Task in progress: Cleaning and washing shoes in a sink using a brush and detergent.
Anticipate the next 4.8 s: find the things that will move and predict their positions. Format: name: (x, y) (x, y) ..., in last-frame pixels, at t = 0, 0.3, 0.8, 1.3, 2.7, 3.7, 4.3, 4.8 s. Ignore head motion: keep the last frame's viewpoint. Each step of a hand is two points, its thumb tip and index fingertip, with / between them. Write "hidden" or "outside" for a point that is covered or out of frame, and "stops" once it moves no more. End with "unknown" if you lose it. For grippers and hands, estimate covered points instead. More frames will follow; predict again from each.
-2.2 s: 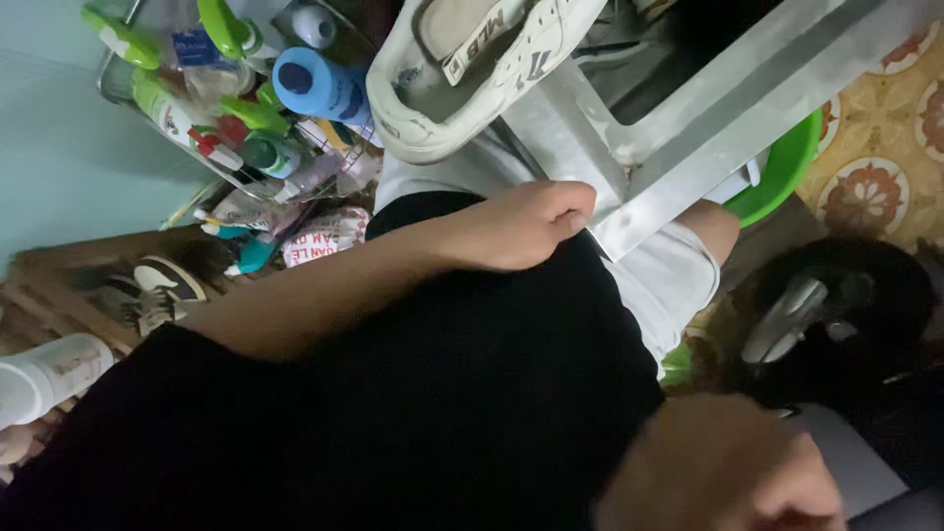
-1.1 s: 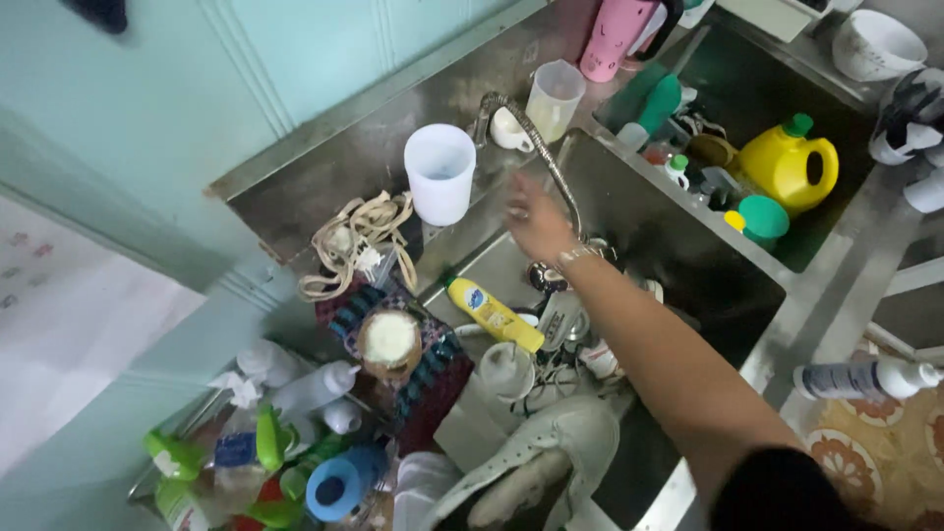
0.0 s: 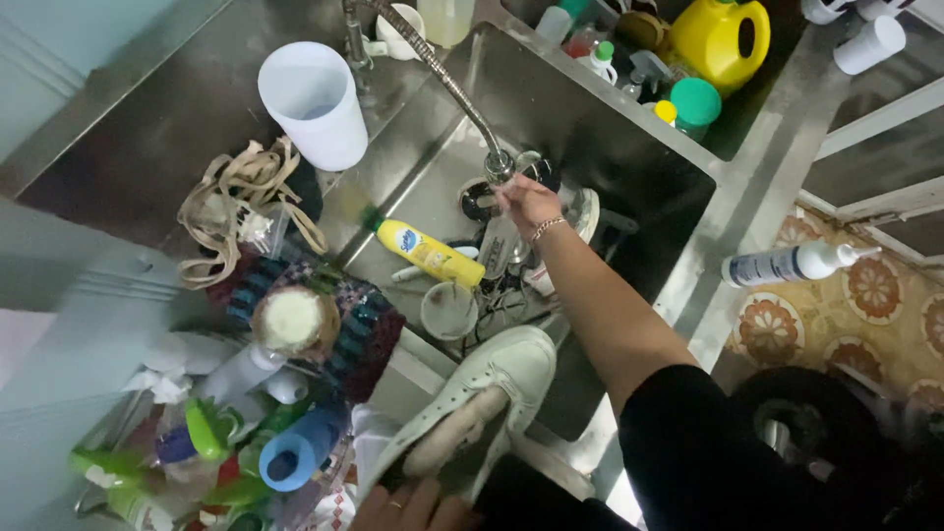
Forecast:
left hand: (469, 522)/(453, 494) outside/(455, 522) outside outside (639, 482)/(624, 475) (630, 470)/(616, 463) outside outside
right hand: (510, 186)/(505, 175) (534, 259)/(531, 251) (650, 348)/(643, 333) outside outside outside outside outside

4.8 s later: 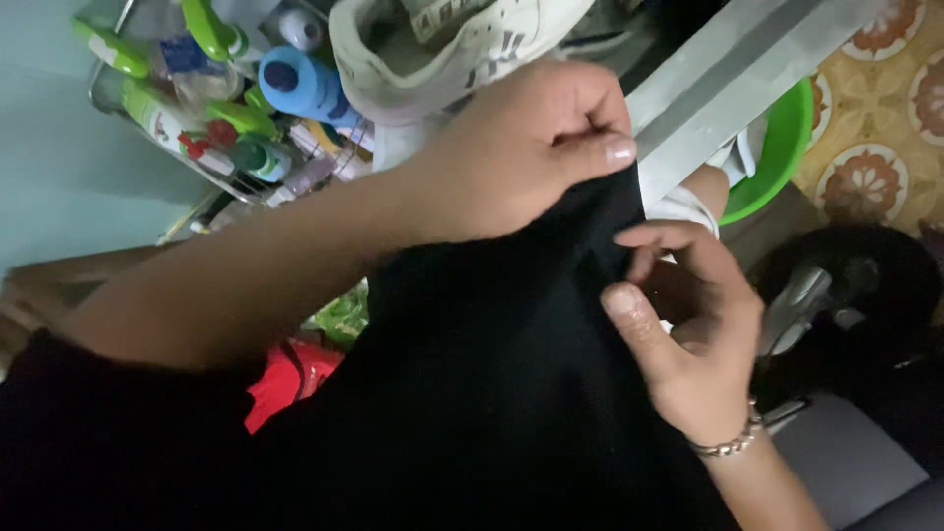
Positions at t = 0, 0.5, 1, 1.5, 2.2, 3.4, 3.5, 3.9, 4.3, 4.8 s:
white MLB sneaker: (450, 52) (450, 52) (450, 52) (450, 52) (450, 52) outside outside (399, 4) (409, 20) (510, 2)
left hand: (634, 148)/(613, 152) (643, 130)/(636, 148) (669, 146)/(658, 165) (652, 139)/(651, 155) (383, 85)/(420, 35) (354, 38)/outside (356, 24)/outside outside outside outside
right hand: (603, 290)/(624, 249) (641, 278)/(656, 266) (650, 280)/(694, 249) (648, 270)/(696, 244) (609, 268)/(617, 240) outside outside outside outside outside

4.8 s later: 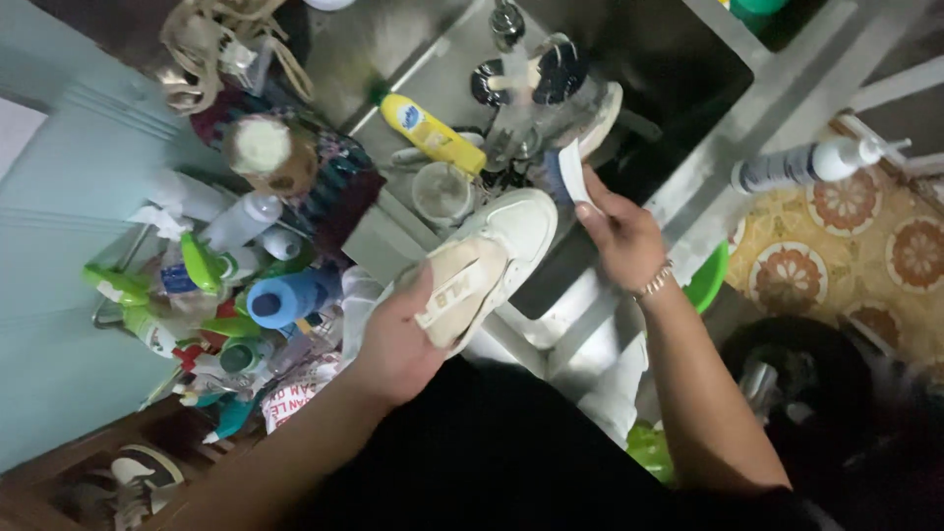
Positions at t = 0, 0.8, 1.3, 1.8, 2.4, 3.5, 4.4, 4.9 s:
white MLB sneaker: (469, 273) (492, 257) (493, 255) (485, 264) (492, 260) (507, 257) (502, 271) (514, 263)
white scrub brush with blue bristles: (569, 177) (852, 192) (643, 303) (557, 310) (598, 290) (752, 268) (541, 237) (502, 293)
white squeeze bottle with nozzle: (808, 164) (779, 150) (625, 210) (578, 220) (605, 214) (785, 198) stops
left hand: (424, 267)/(468, 255) (418, 238)/(475, 231) (436, 231)/(500, 221) (437, 231)/(497, 220) (438, 232)/(495, 221) (495, 314)/(489, 302) (511, 319)/(531, 271) (505, 331)/(518, 271)
right hand: (575, 213)/(582, 175) (743, 164)/(797, 161) (663, 205)/(671, 222) (592, 210)/(613, 257) (627, 204)/(623, 222) (725, 299)/(764, 274) (566, 270)/(557, 253) (538, 318)/(526, 302)

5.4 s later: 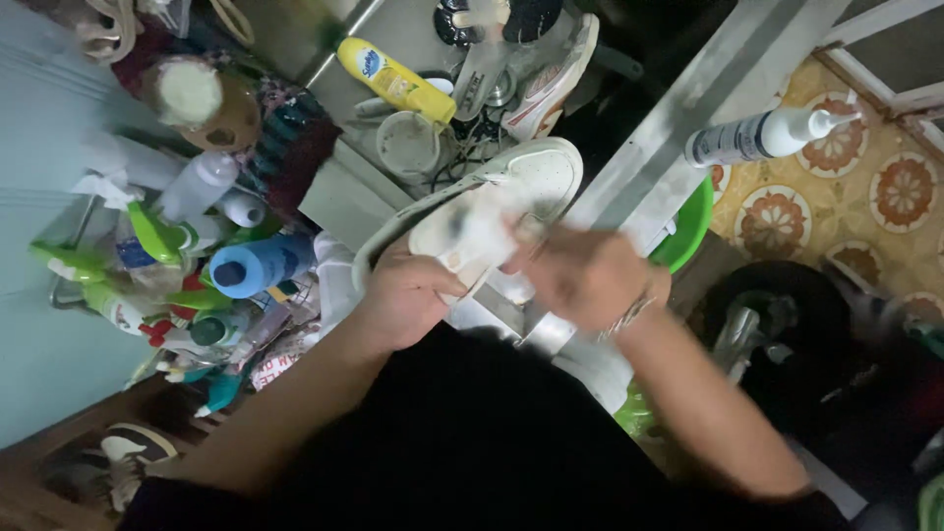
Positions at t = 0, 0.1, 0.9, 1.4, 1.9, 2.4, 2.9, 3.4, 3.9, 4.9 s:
white MLB sneaker: (475, 218) (474, 220) (470, 208) (469, 207) (473, 208) (469, 210) (466, 205) (468, 206) (464, 209) (344, 227)
white scrub brush with blue bristles: (484, 232) (476, 254) (489, 243) (503, 241) (453, 286) (518, 225) (482, 262) (466, 277) (539, 183) (328, 79)
left hand: (461, 293)/(460, 265) (440, 275)/(466, 227) (421, 201)/(483, 193) (415, 194)/(483, 184) (412, 201)/(479, 200) (415, 195)/(482, 182) (414, 190)/(479, 181) (412, 194)/(477, 184) (406, 197)/(470, 185) (352, 292)/(342, 244)
right hand: (528, 267)/(506, 242) (523, 277)/(503, 276) (519, 245)/(492, 239) (530, 245)/(524, 254) (487, 300)/(450, 284) (540, 240)/(521, 218) (514, 263)/(491, 253) (508, 286)/(478, 273) (555, 200)/(552, 182) (367, 114)/(350, 46)

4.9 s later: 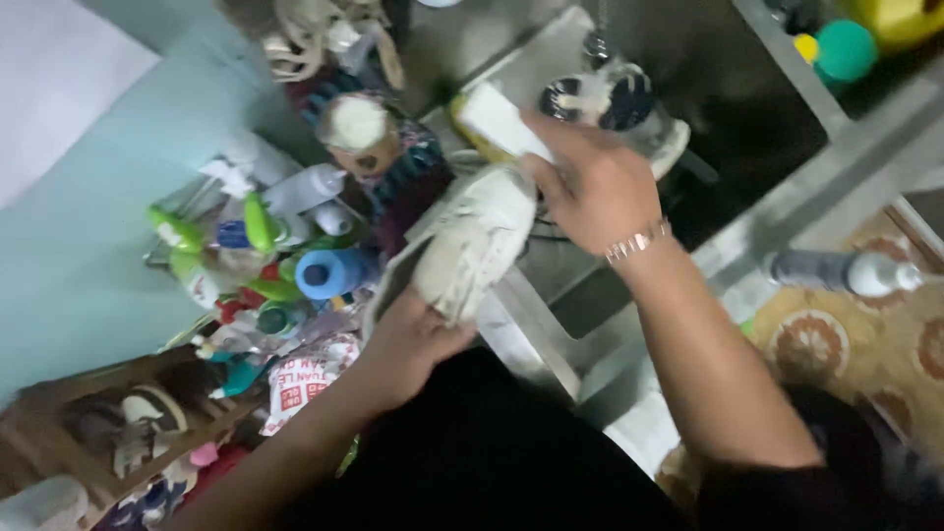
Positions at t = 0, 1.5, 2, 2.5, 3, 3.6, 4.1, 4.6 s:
white MLB sneaker: (465, 248) (558, 249) (468, 271) (453, 279) (494, 269) (613, 275) (608, 279) (597, 284)
white scrub brush with blue bristles: (504, 124) (751, 317) (671, 211) (651, 205) (630, 199) (595, 308) (615, 303) (635, 311)
left hand: (458, 308)/(454, 261) (491, 201)/(499, 193) (380, 325)/(380, 297) (353, 376)/(358, 345) (463, 365)/(469, 340) (573, 318)/(583, 285) (586, 331)/(605, 308) (569, 343)/(574, 306)
right hand: (528, 160)/(533, 103) (709, 351)/(734, 320) (657, 247)/(650, 238) (517, 203)/(523, 201) (627, 240)/(638, 216) (609, 353)/(611, 311) (615, 348)/(610, 333) (630, 357)/(623, 348)

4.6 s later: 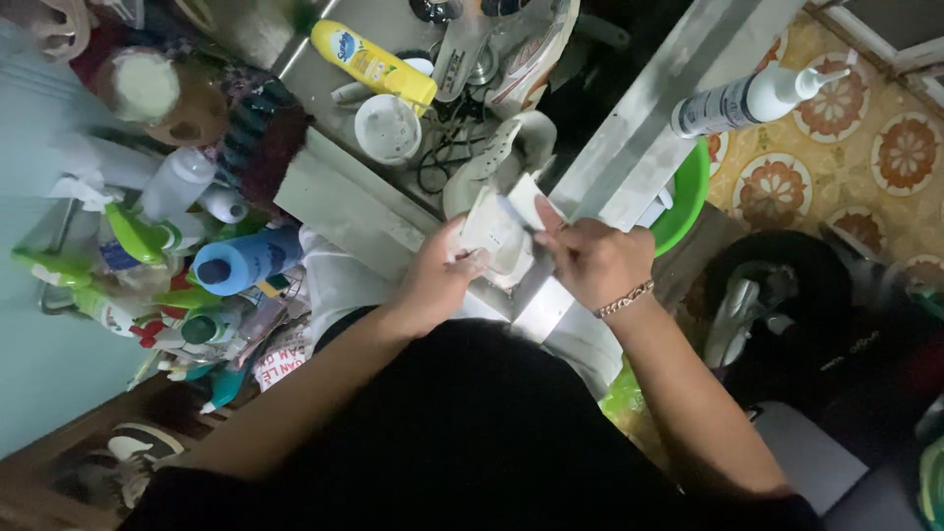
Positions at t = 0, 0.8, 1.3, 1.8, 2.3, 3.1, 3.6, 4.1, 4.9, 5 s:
white scrub brush with blue bristles: (531, 204) (545, 233) (538, 243) (540, 245) (535, 243) (533, 225) (505, 242) (503, 206) (501, 219) (472, 252)
left hand: (486, 259)/(484, 220) (502, 261)/(501, 198) (498, 254)/(495, 196) (493, 250)/(490, 196) (487, 258)/(488, 194) (484, 260)/(485, 208) (482, 262)/(483, 202) (478, 249)/(463, 204) (480, 266)/(486, 236) (471, 261)/(481, 241)
right hand: (540, 253)/(529, 247) (546, 283)/(535, 260) (538, 285)/(534, 245) (540, 282)/(539, 250) (543, 283)/(538, 259) (539, 277)/(531, 249) (520, 289)/(524, 236) (507, 282)/(502, 225) (519, 280)/(504, 261) (505, 300)/(490, 280)

